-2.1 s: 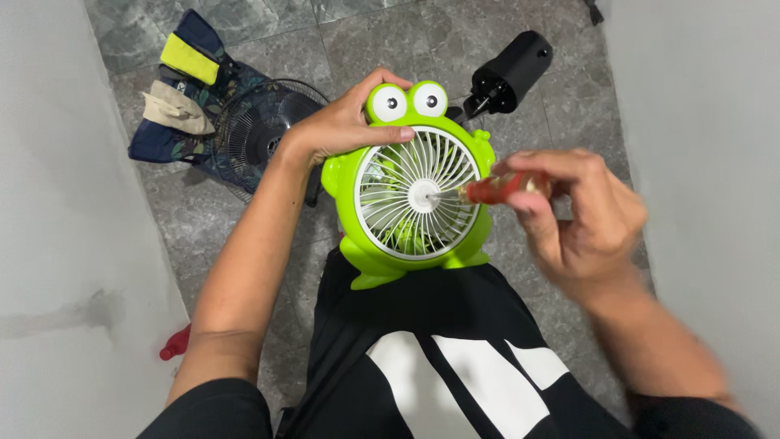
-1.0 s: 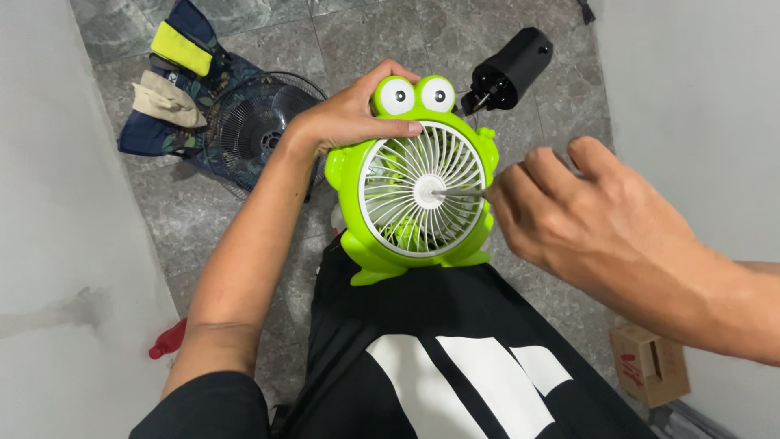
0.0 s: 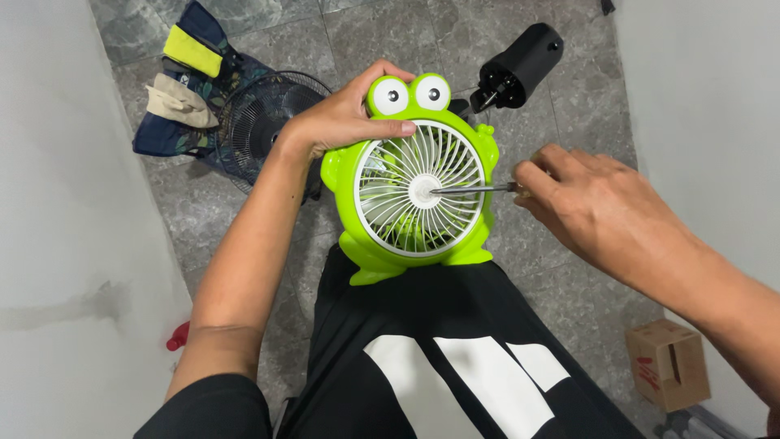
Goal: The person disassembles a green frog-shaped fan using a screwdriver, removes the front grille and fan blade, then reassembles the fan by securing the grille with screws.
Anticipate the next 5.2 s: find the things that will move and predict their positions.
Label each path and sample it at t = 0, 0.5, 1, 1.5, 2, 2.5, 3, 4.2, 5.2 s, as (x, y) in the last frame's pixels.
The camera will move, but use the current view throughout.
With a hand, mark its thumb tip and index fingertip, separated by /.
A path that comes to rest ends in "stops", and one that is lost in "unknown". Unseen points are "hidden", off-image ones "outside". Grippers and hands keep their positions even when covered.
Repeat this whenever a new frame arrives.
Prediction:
green frog-shaped fan: (412, 184) (415, 185) (415, 184) (419, 183) (416, 187) (412, 187) (393, 147) (376, 183) (377, 160)
red-handled screwdriver: (512, 187) (511, 189) (506, 191) (472, 195) (452, 208) (518, 186) (507, 128) (430, 165) (446, 157)
round white fan grille: (420, 188) (422, 188) (422, 187) (426, 187) (422, 191) (416, 191) (397, 150) (378, 184) (381, 160)
small screw with white washer: (428, 190) (429, 190) (429, 191) (448, 185) (469, 179) (495, 171) hidden hidden (387, 106)
left hand: (411, 133)/(414, 85) (412, 134)/(416, 84) (414, 133)/(416, 83) (419, 132)/(420, 82) (414, 131)/(418, 88) (397, 118)/(401, 93) (363, 96)/(363, 78) (351, 175)/(343, 167) (351, 149)/(343, 140)
right hand: (521, 207)/(528, 181) (521, 208)/(522, 181) (518, 214)/(507, 186) (458, 206)/(457, 185) (443, 215)/(438, 193) (506, 190)/(505, 169) (504, 139)/(507, 124) (431, 168)/(433, 165) (434, 159)/(437, 157)

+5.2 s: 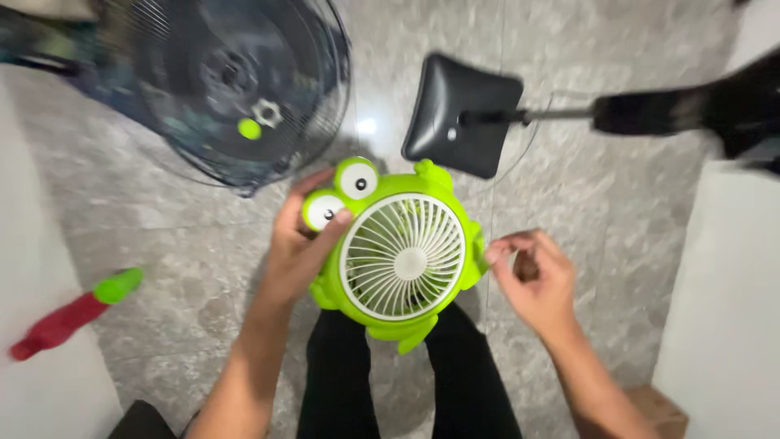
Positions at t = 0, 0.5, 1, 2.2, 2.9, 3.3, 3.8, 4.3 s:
green frog-shaped fan: (396, 254) outside outside outside outside outside stops
red-handled screwdriver: (522, 261) outside outside outside outside outside outside outside
round white fan grille: (403, 257) outside outside outside outside outside outside outside
left hand: (347, 216)/(335, 175) outside/(370, 409) outside outside outside outside outside outside
right hand: (496, 254)/(504, 250) outside outside outside outside outside outside outside

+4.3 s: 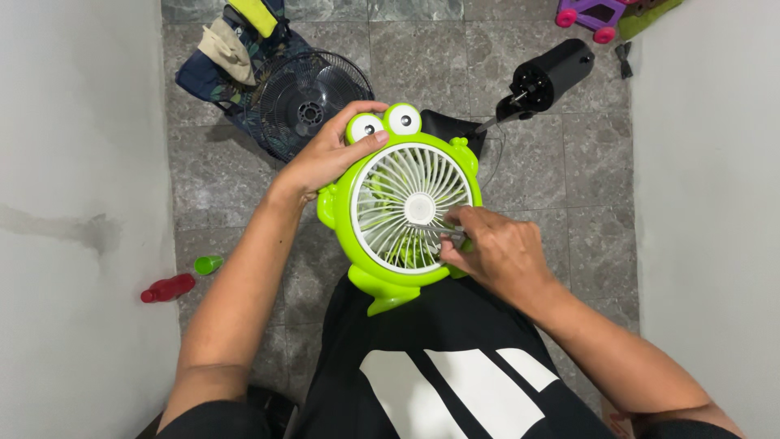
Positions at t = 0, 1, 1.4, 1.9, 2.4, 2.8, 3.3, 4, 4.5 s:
green frog-shaped fan: (405, 206) (382, 198) (359, 180) (351, 186) (360, 192) (362, 194) (383, 161) (414, 159) (424, 180)
red-handled screwdriver: (458, 240) (636, 152) (530, 170) (448, 192) (414, 191) (418, 193) (447, 159) (497, 185) (505, 195)
round white fan grille: (413, 207) (575, 128) (491, 142) (427, 178) (405, 181) (403, 178) (411, 168) stops
left hand: (387, 136)/(392, 112) (341, 139)/(337, 105) (312, 137)/(305, 109) (307, 163)/(300, 152) (323, 180)/(313, 171) (327, 182)/(317, 176) (355, 123)/(351, 109) (364, 197)/(355, 166) (399, 255)/(347, 189)
right hand: (444, 243)/(455, 222) (579, 164)/(578, 162) (502, 165)/(504, 156) (437, 194)/(439, 186) (412, 196)/(413, 186) (410, 194)/(413, 190) (428, 175)/(422, 165) (467, 197)/(466, 189) (476, 206)/(476, 192)

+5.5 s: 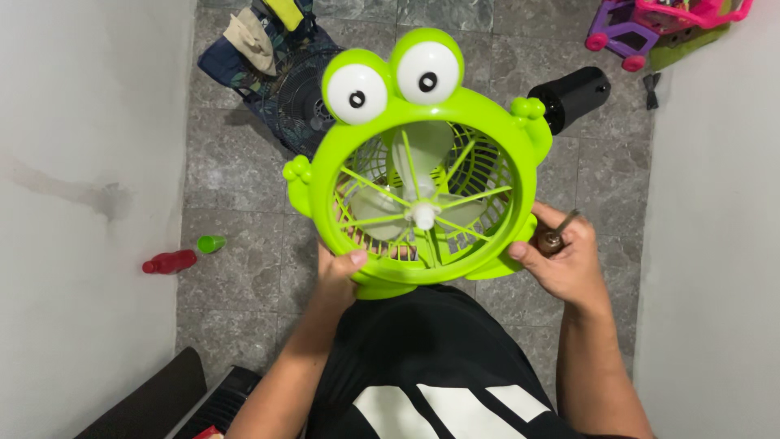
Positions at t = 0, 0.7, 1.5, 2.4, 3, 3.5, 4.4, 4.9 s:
green frog-shaped fan: (420, 183) (432, 211) (460, 210) (372, 240) (377, 238) (400, 235) (399, 218) (400, 196)
red-handled screwdriver: (553, 238) hidden hidden (508, 255) (498, 192) (467, 171) (506, 177) (501, 156)
left hand: (359, 256)/(354, 190) (345, 227)/(392, 197) (365, 210)/(380, 186) (360, 188)/(411, 192) (362, 187)/(415, 185) (360, 201)/(417, 202) (295, 193)/(336, 177) (301, 169)/(338, 160)
right hand: (511, 244)/(518, 205) (495, 212)/(485, 186) (505, 206)/(488, 179) (451, 267)/(461, 228) (460, 197)/(457, 163) (440, 174)/(432, 157) (473, 164)/(466, 159) (468, 142)/(460, 143)

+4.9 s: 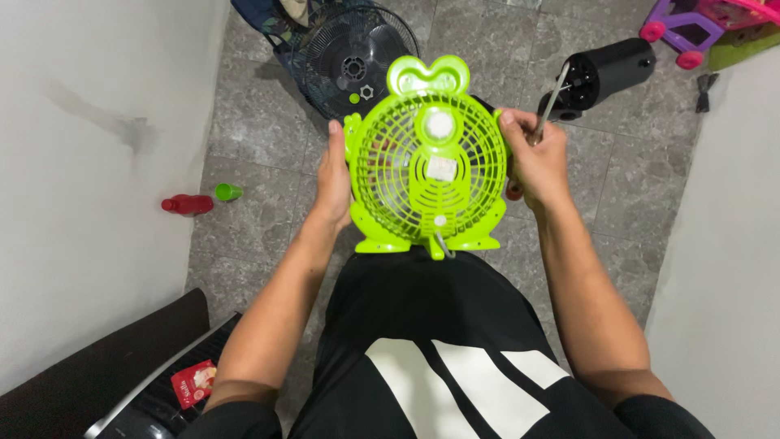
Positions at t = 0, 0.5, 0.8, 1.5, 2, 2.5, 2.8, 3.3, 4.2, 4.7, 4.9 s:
green frog-shaped fan: (428, 165) (430, 147) (431, 147) (419, 192) (417, 195) (418, 189) (409, 178) (397, 154) (409, 142) (411, 156) (411, 158)
red-handled screwdriver: (537, 132) (545, 123) (551, 123) (534, 157) (521, 164) (500, 145) (482, 139) (473, 149) (475, 114) (468, 118) (464, 114)
left hand: (331, 127)/(369, 124) (329, 105)/(371, 102) (328, 104)/(372, 102) (381, 113)/(396, 97) (385, 121)/(394, 110) (392, 118)/(423, 92) (397, 130)/(421, 95) (390, 130)/(405, 70) (393, 112)/(405, 59) (396, 122)/(412, 79) (397, 117)/(413, 78)
right hand: (505, 114)/(496, 116) (516, 112)/(514, 122) (520, 109)/(516, 122) (508, 140)/(495, 152) (503, 168)/(502, 149) (509, 164)/(499, 126) (489, 153)/(475, 122) (480, 141)/(449, 134) (474, 115)/(452, 100) (475, 129)/(462, 110) (489, 141)/(461, 106)

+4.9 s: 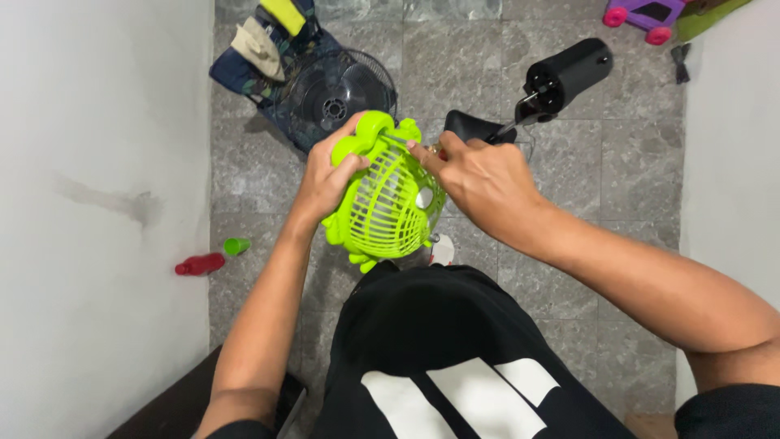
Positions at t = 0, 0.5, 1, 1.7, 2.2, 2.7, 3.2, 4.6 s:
green frog-shaped fan: (384, 195) (388, 210) (390, 209) (395, 215) (399, 221) (396, 211) (379, 177) (390, 169)
red-handled screwdriver: (427, 149) (426, 163) (427, 161) (430, 155) (442, 156) (443, 149) (431, 147) (435, 141)
left hand: (363, 160)/(374, 119) (364, 176)/(375, 137) (362, 179)/(373, 141) (360, 179)/(373, 141) (366, 183)/(381, 148) (365, 168)/(380, 136) (360, 135)/(390, 111) (389, 136)/(418, 101)
right hand: (455, 171)/(423, 140) (439, 171)/(437, 135) (435, 173)/(447, 159) (453, 177)/(440, 143) (459, 174)/(453, 133) (445, 155)/(452, 132) (435, 160)/(438, 141) (419, 132)/(428, 122)

